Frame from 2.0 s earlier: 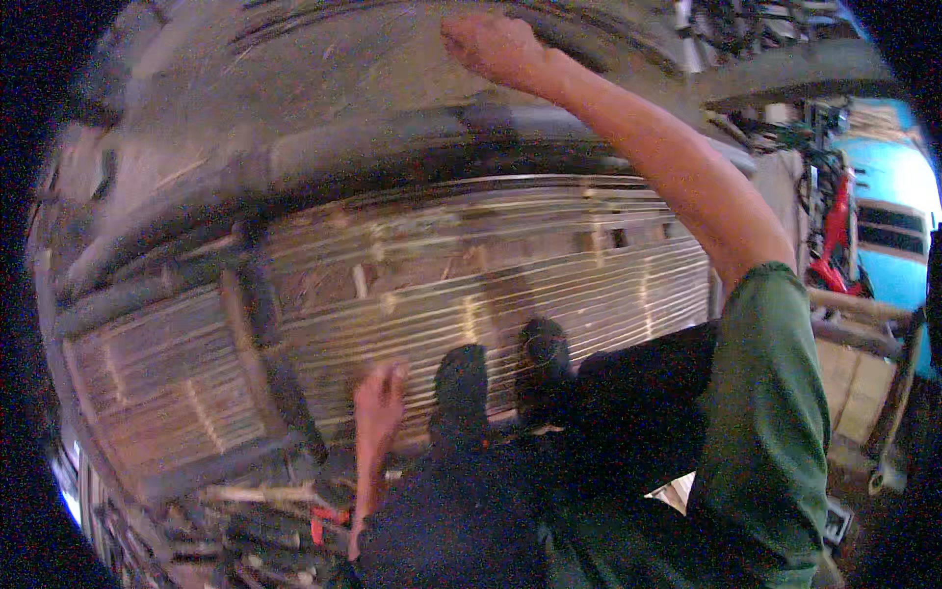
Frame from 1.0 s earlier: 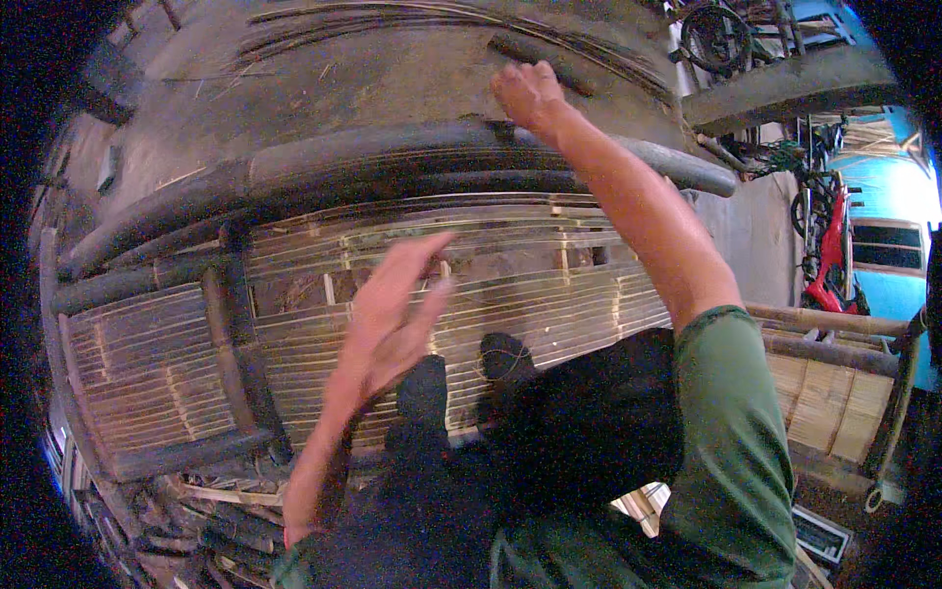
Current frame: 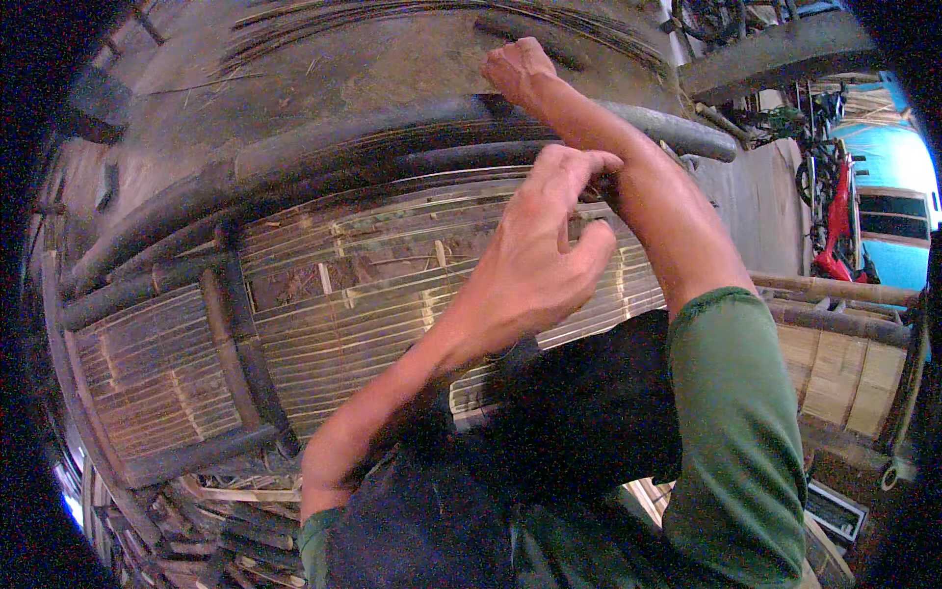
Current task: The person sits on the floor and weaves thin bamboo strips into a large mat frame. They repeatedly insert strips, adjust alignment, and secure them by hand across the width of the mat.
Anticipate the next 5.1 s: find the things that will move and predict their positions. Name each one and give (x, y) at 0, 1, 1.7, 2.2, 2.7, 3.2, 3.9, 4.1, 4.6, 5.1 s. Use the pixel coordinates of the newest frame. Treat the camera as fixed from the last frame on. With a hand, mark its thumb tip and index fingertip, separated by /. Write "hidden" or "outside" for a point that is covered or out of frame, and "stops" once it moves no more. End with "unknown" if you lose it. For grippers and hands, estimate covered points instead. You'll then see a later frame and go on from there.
long thin bamboo strip: hidden hidden hidden hidden hidden hidden (507, 258) (528, 248) (516, 246) (467, 253)
left hand: (599, 226)/(613, 163) (626, 188)/(608, 168) (628, 187)/(612, 183) (550, 130)/(584, 149) (557, 122)/(584, 138) (485, 215)/(486, 214) (365, 286)/(359, 271) (382, 281)/(380, 263) (370, 280)/(363, 256) (378, 279)/(370, 270)
right hand: (501, 75)/(501, 76) (496, 70)/(498, 73) (498, 74)/(501, 78) (484, 72)/(488, 76) (479, 64)/(481, 69) (527, 73)/(533, 70) (610, 228)/(636, 229) (664, 234)/(668, 235) (676, 396)/(679, 399) (523, 239)/(528, 237)

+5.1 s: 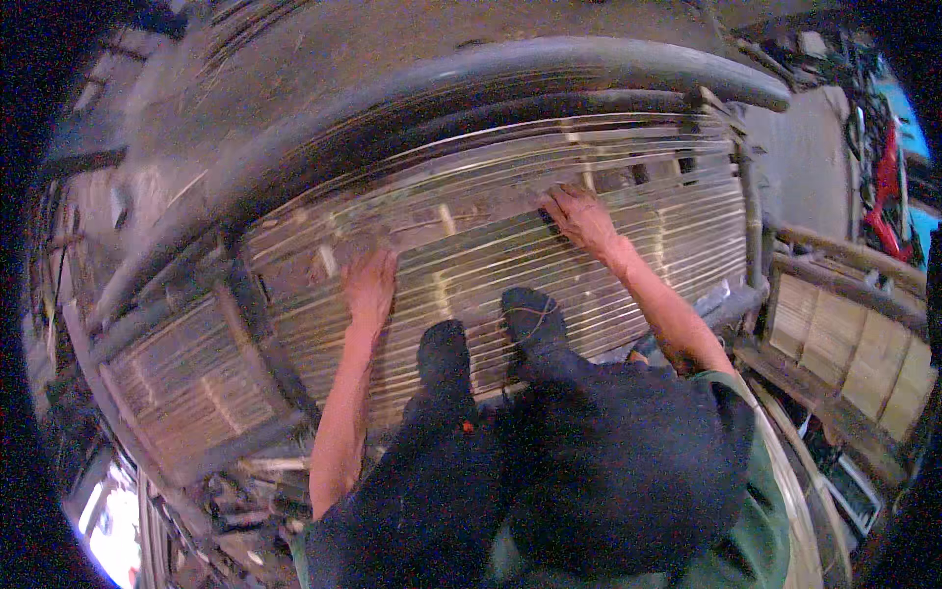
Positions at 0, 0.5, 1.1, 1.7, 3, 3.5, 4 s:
long thin bamboo strip: (478, 233) (443, 245) (403, 261) (411, 259) (399, 262) stops
thin binding string: hidden hidden hidden (343, 312) (337, 279) (315, 268) (308, 265)
left hand: (390, 263)/(382, 252) (388, 261)/(378, 249) (336, 278)/(333, 270) (343, 282)/(334, 267) (317, 267)/(329, 266) (321, 286)/(320, 280) (336, 286)/(321, 275)
right hand: (545, 207)/(551, 202) (536, 214)/(556, 208) (499, 222)/(508, 207) (350, 292)/(350, 299) (344, 273)/(347, 263) (339, 277)/(321, 251) (345, 260)/(332, 243)

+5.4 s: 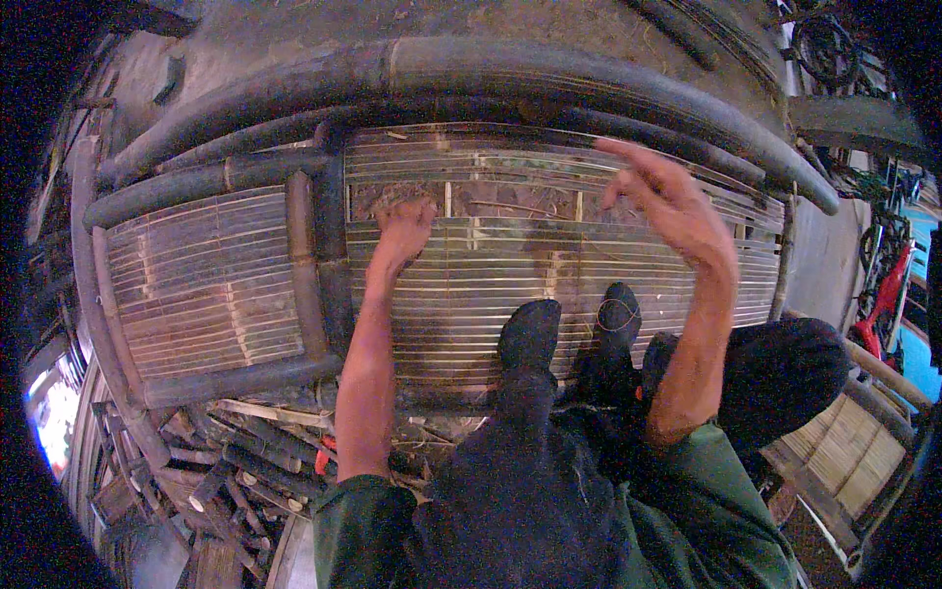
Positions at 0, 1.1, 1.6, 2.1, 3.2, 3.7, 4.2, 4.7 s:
thin binding string: (545, 165) (436, 218) (441, 212) (441, 212) (460, 303) hidden hidden hidden
thin binding string: (615, 314) (615, 314) (615, 314) (615, 314) (615, 314) (622, 276) (611, 250) (711, 198)
left hand: (431, 211)/(430, 203) (433, 205)/(433, 205) (429, 199)/(433, 202) (430, 206)/(442, 209) (450, 305)/(465, 327) (524, 322)/(522, 323) (559, 230)/(543, 219) (559, 222)/(546, 214)
right hand: (612, 183)/(596, 154) (447, 196)/(434, 218) (447, 200)/(433, 215) (451, 226)/(453, 227) (456, 230)/(456, 250) (606, 250)/(614, 247) (599, 258)/(598, 254) (719, 186)/(725, 180)

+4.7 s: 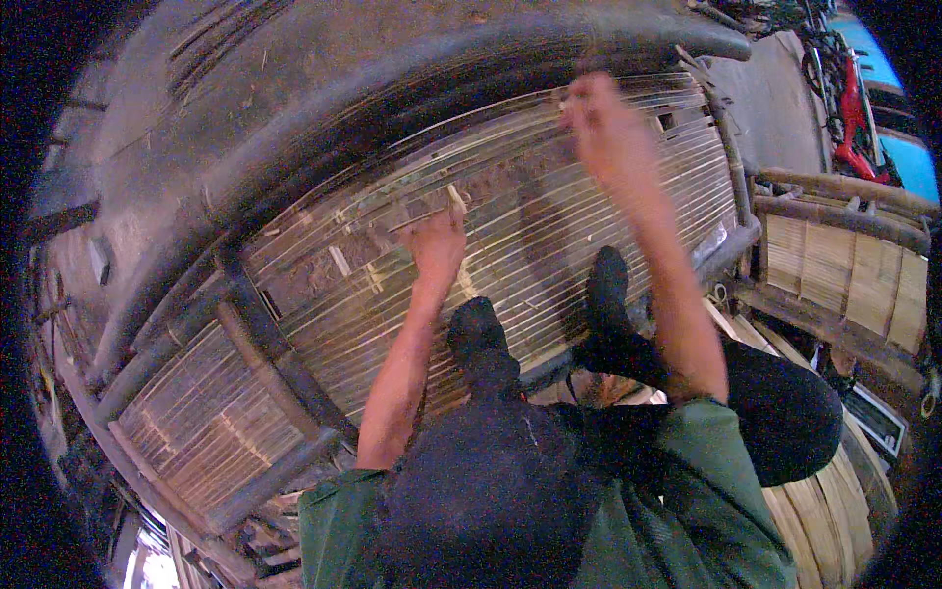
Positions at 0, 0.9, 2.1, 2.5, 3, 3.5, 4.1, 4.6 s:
thin binding string: (530, 140) (458, 216) (464, 209) (464, 194) (495, 197) hidden hidden hidden
left hand: (460, 219)/(448, 215) (451, 209)/(458, 210) (445, 203)/(441, 207) (453, 200)/(451, 190) (447, 235)/(439, 221) (446, 227)/(435, 220) (533, 166)/(524, 158) (547, 180)/(535, 177)
right hand: (574, 106)/(581, 94) (462, 195)/(466, 217) (461, 194)/(463, 200) (461, 204)/(466, 200) (496, 193)/(495, 192) (655, 178)/(655, 199) (610, 171)/(611, 149) (609, 163)/(612, 158)

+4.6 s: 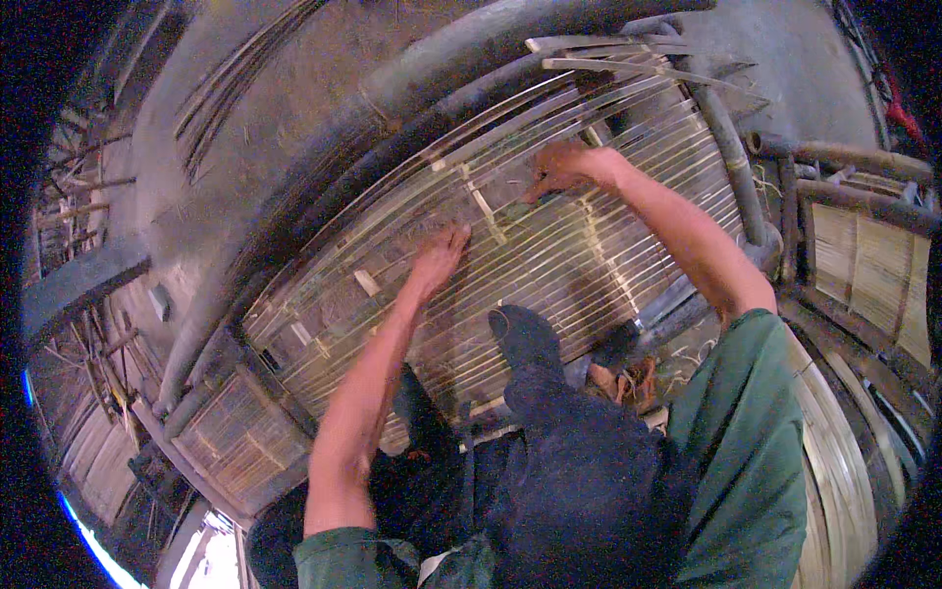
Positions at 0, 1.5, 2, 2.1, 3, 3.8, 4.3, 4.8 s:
thin binding string: (523, 203) (584, 134) (601, 116) (542, 161) (479, 212) (512, 225) (450, 149) (430, 150)
left hand: (465, 233)/(461, 226) (512, 229)/(474, 213) (490, 213)/(475, 212) (481, 206)/(474, 208) (465, 209)/(480, 211) (462, 218)/(460, 213) (452, 149)/(465, 170) (429, 163)/(441, 184)
right hand: (529, 201)/(547, 186) (679, 129)/(644, 97) (677, 72)/(666, 39) (594, 157)/(591, 137) (483, 231)/(477, 218) (555, 238)/(560, 238) (628, 113)/(593, 139) (477, 194)/(489, 204)

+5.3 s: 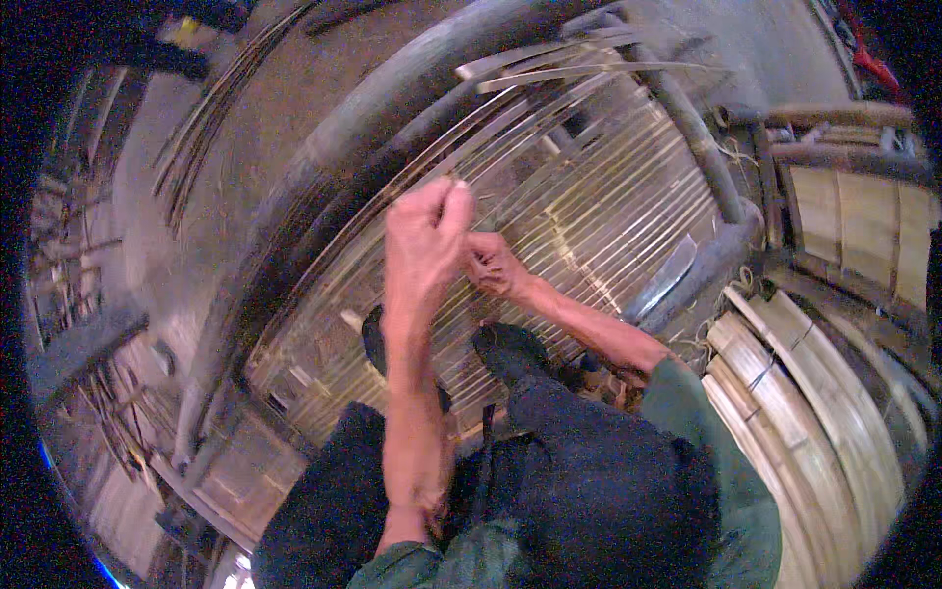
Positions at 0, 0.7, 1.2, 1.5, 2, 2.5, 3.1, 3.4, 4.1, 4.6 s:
thin binding string: hidden (678, 325) (582, 135) (589, 132) (590, 188) (706, 145) (654, 88) (550, 157) (541, 147) (705, 166)
left hand: (462, 191)/(452, 218) (533, 173)/(515, 182) (539, 188)/(529, 197) (546, 185)/(534, 197) (552, 177)/(534, 169) (583, 182)/(543, 164) (553, 154)/(539, 163) (546, 158)/(537, 168) (512, 149)/(529, 151) (689, 249)/(688, 219)
right hand: (452, 258)/(448, 258) (696, 338)/(698, 350) (588, 132)/(591, 128) (595, 131)/(596, 123) (602, 197)/(600, 187) (733, 150)/(736, 142) (695, 76)/(697, 59) (557, 145)/(566, 143) (553, 159)/(545, 152) (747, 95)/(727, 102)

